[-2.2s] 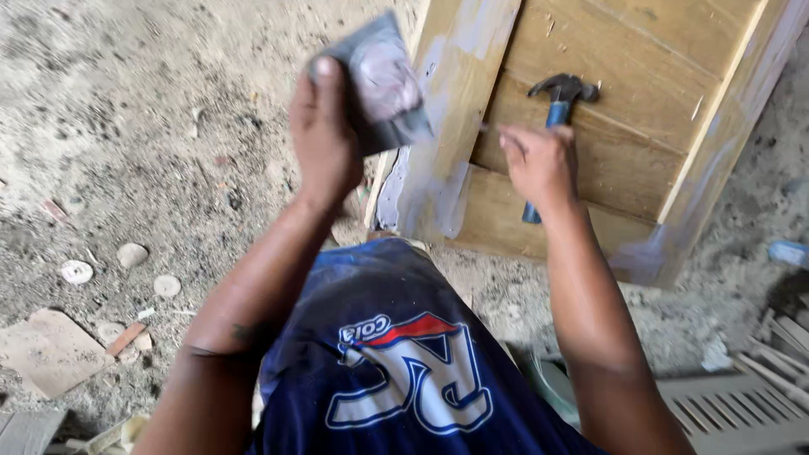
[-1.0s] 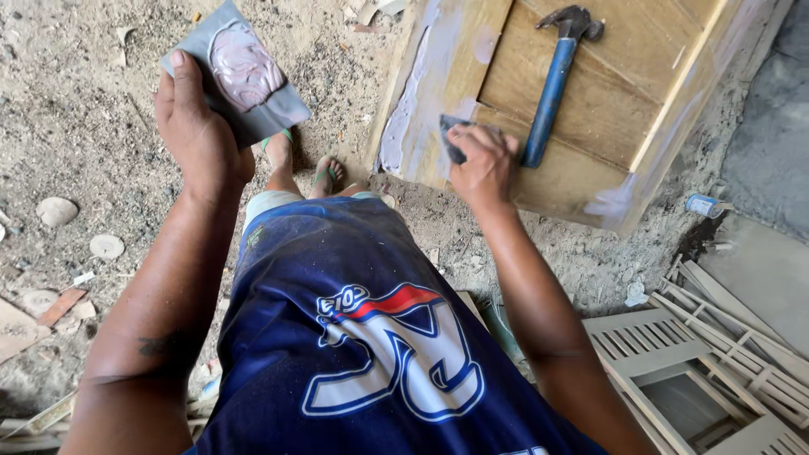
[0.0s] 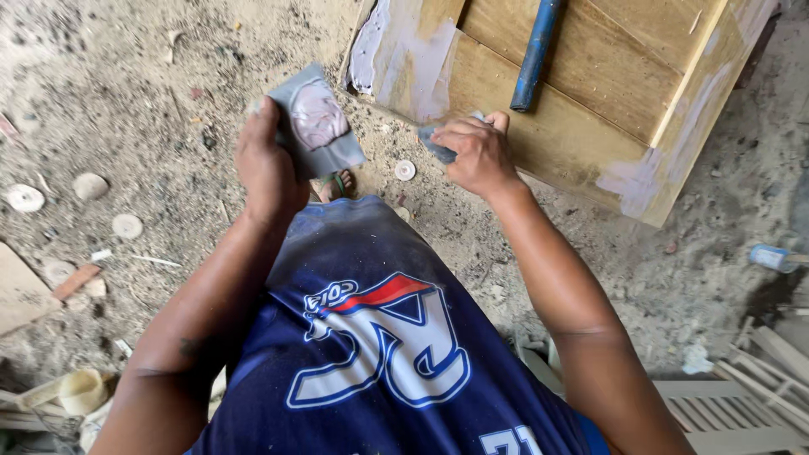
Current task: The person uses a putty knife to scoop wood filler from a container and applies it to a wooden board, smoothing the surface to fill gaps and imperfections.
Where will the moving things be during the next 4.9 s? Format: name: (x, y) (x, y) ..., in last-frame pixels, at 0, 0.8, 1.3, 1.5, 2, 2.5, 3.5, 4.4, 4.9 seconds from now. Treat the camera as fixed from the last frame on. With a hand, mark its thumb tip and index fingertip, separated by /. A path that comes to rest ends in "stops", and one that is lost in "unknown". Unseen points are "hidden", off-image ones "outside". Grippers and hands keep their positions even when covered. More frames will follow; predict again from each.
wide metal scraper plate for holding filler: (312, 124) (484, 159) (481, 116) (519, 143) (554, 146) (466, 114) (396, 48) outside outside
handleless metal putty knife: (445, 138) (552, 122) (554, 184) (558, 207) (564, 248) (594, 215) (603, 241) (377, 143) (373, 137)
left hand: (261, 103)/(285, 100) (466, 109)/(470, 130) (468, 72)/(481, 82) (526, 108)/(523, 109) (573, 104)/(574, 115) (488, 65)/(484, 77) (395, 3)/(399, 4) outside outside
right hand: (445, 144)/(434, 137) (598, 94)/(564, 58) (542, 183)/(545, 173) (550, 207)/(554, 205) (560, 240)/(559, 237) (590, 210)/(595, 211) (603, 255)/(613, 251) (361, 123)/(380, 126) (368, 140)/(385, 139)

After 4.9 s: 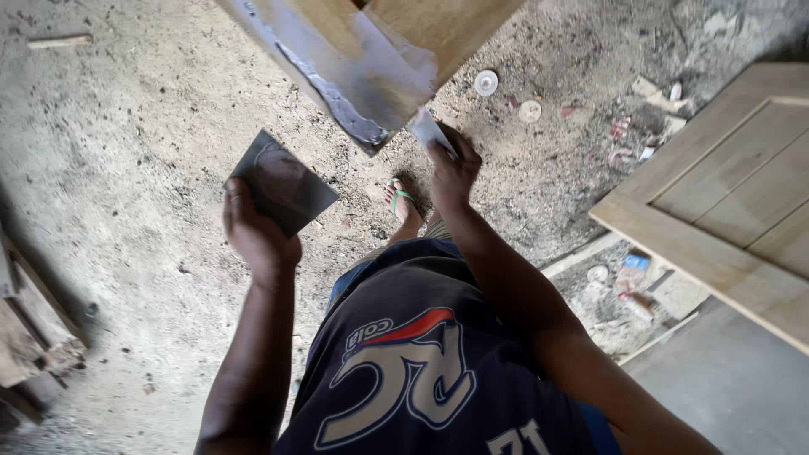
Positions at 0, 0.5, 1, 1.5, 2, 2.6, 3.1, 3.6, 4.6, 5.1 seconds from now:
wide metal scraper plate for holding filler: (282, 183) (286, 170) (355, 202) (399, 157) (276, 114) (370, 193) (376, 138) (283, 166) (292, 255) (317, 282)
handleless metal putty knife: (432, 134) (373, 179) (398, 132) (426, 67) (396, 162) (363, 78) (397, 87) (411, 138) (399, 125) (375, 116)
left hand: (231, 181)/(254, 167) (242, 183)/(261, 160) (297, 179)/(317, 146) (326, 150)/(356, 126) (222, 162)/(292, 138) (318, 238)/(338, 167) (328, 140)/(341, 107) (262, 192)/(251, 145) (278, 268)/(273, 250) (300, 295)/(298, 280)
right hand: (433, 140)/(440, 123) (388, 188)/(364, 169) (361, 77)/(336, 105) (381, 65)/(360, 100) (405, 166)/(409, 175) (371, 104)/(400, 78) (346, 49)/(330, 42) (424, 150)/(431, 168) (408, 135)/(401, 140) (380, 121)/(368, 102)

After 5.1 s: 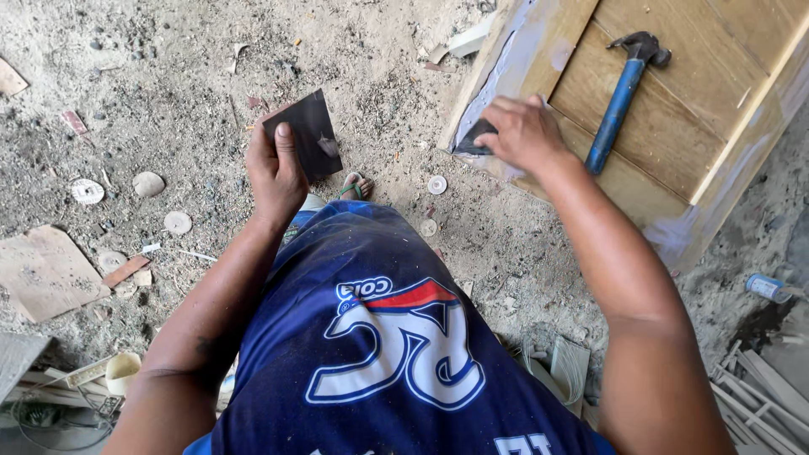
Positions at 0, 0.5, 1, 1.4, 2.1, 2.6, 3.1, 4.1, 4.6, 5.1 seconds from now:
wide metal scraper plate for holding filler: (305, 138) (290, 140) (297, 135) (293, 133) (514, 152) (571, 107) (585, 41) (232, 131) (223, 167) (222, 148)
handleless metal putty knife: (478, 138) (506, 96) (485, 130) (519, 60) (542, 162) (577, 184) (606, 118) outside (562, 18) outside
left hand: (282, 124)/(290, 112) (266, 127)/(275, 116) (273, 122)/(282, 112) (269, 120)/(280, 112) (505, 110)/(516, 119) (550, 87)/(564, 51) (574, 23)/outside (186, 134)/(203, 128) (178, 170)/(194, 159) (170, 145)/(186, 136)
right hand: (476, 144)/(487, 128) (501, 99)/(525, 86) (487, 129)/(502, 122) (518, 56)/(539, 44) (562, 135)/(552, 137) (581, 198)/(590, 188) (602, 129)/(585, 125) outside (568, 45)/(544, 39) outside

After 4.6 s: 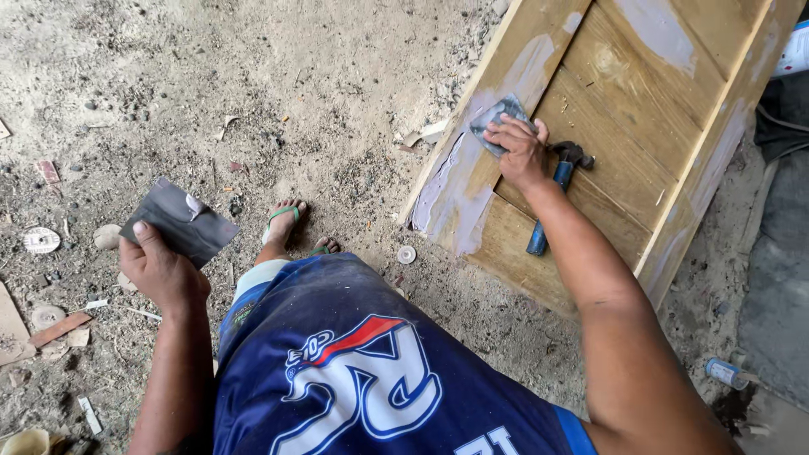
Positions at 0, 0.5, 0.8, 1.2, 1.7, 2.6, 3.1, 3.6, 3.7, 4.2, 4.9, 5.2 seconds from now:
wide metal scraper plate for holding filler: (180, 226) (182, 209) (216, 106) outside outside outside outside outside outside (564, 55) (621, 102) (616, 93)
handleless metal putty knife: (501, 124) (502, 87) (459, 137) (487, 110) (504, 157) outside outside (458, 0) (438, 13) (529, 77) (462, 134) (437, 142)
left hand: (133, 225)/(152, 217) (130, 202)/(147, 196) (173, 82)/(193, 82) outside outside outside outside outside/(530, 15) outside/(568, 14) (580, 64)/(565, 92) (637, 98)/(625, 123) (632, 91)/(616, 116)
right hand: (506, 145)/(487, 138) (503, 97)/(497, 88) (468, 154)/(455, 142) (490, 127)/(485, 112) (499, 159)/(500, 149) outside outside (502, 43)/(498, 65) (480, 51)/(480, 77) (524, 84)/(534, 71) (464, 127)/(461, 136) (437, 143)/(440, 146)

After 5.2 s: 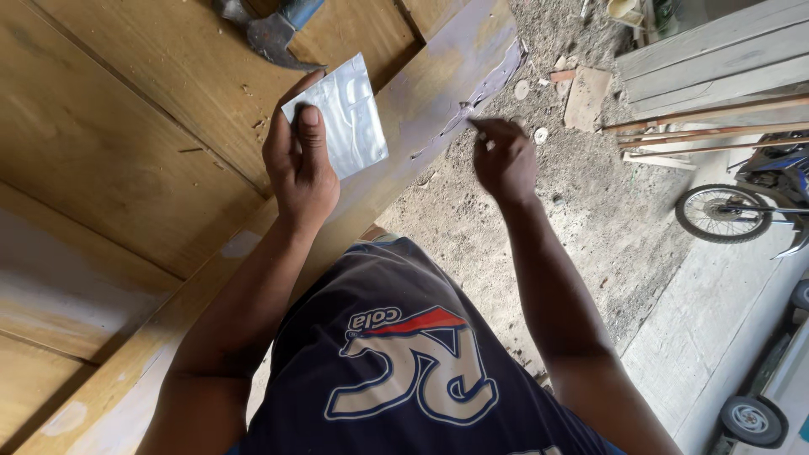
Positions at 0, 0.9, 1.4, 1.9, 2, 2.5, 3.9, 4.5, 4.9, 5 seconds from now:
wide metal scraper plate for holding filler: (336, 119) (379, 165) (494, 172) (600, 127) (575, 108) (445, 174) (338, 178) (319, 176) stops
handleless metal putty knife: (480, 125) (503, 180) (579, 199) (554, 163) (548, 134) (522, 74) (518, 90) (534, 69) (534, 67) (528, 71)
left hand: (310, 112)/(319, 76) (335, 169)/(336, 123) (473, 170)/(471, 125) (596, 129)/(589, 90) (572, 121)/(558, 77) (441, 176)/(418, 143) (310, 185)/(305, 152) (290, 184)/(288, 151) stops
right hand: (483, 125)/(473, 120) (502, 206)/(504, 186) (580, 202)/(578, 188) (565, 171)/(555, 173) (546, 147)/(544, 132) (502, 103)/(535, 70) (525, 105)/(516, 88) (545, 89)/(537, 69) (543, 82)/(534, 67) (534, 89)/(528, 70)

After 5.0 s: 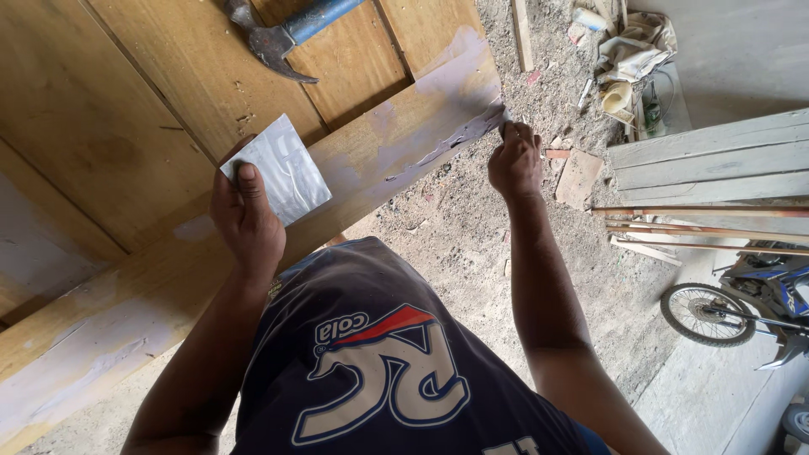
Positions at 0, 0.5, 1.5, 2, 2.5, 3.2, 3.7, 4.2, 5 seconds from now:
wide metal scraper plate for holding filler: (278, 172) (300, 182) (343, 263) (288, 370) outside outside (431, 386) (412, 299) (417, 406)
handleless metal putty knife: (504, 126) (511, 123) (482, 119) (375, 331) outside outside (468, 337) (456, 154) (458, 148)
left hand: (245, 168)/(252, 142) (268, 178)/(275, 148) (312, 270)/(307, 240) (254, 419)/(235, 376) outside outside (418, 395)/(412, 358) (405, 338)/(392, 310) (407, 430)/(413, 415)
right hand: (509, 142)/(505, 126) (517, 141)/(512, 127) (458, 125)/(456, 128) (391, 343)/(377, 339) outside outside/(305, 421) (494, 323)/(476, 347) (472, 139)/(463, 159) (470, 137)/(457, 145)

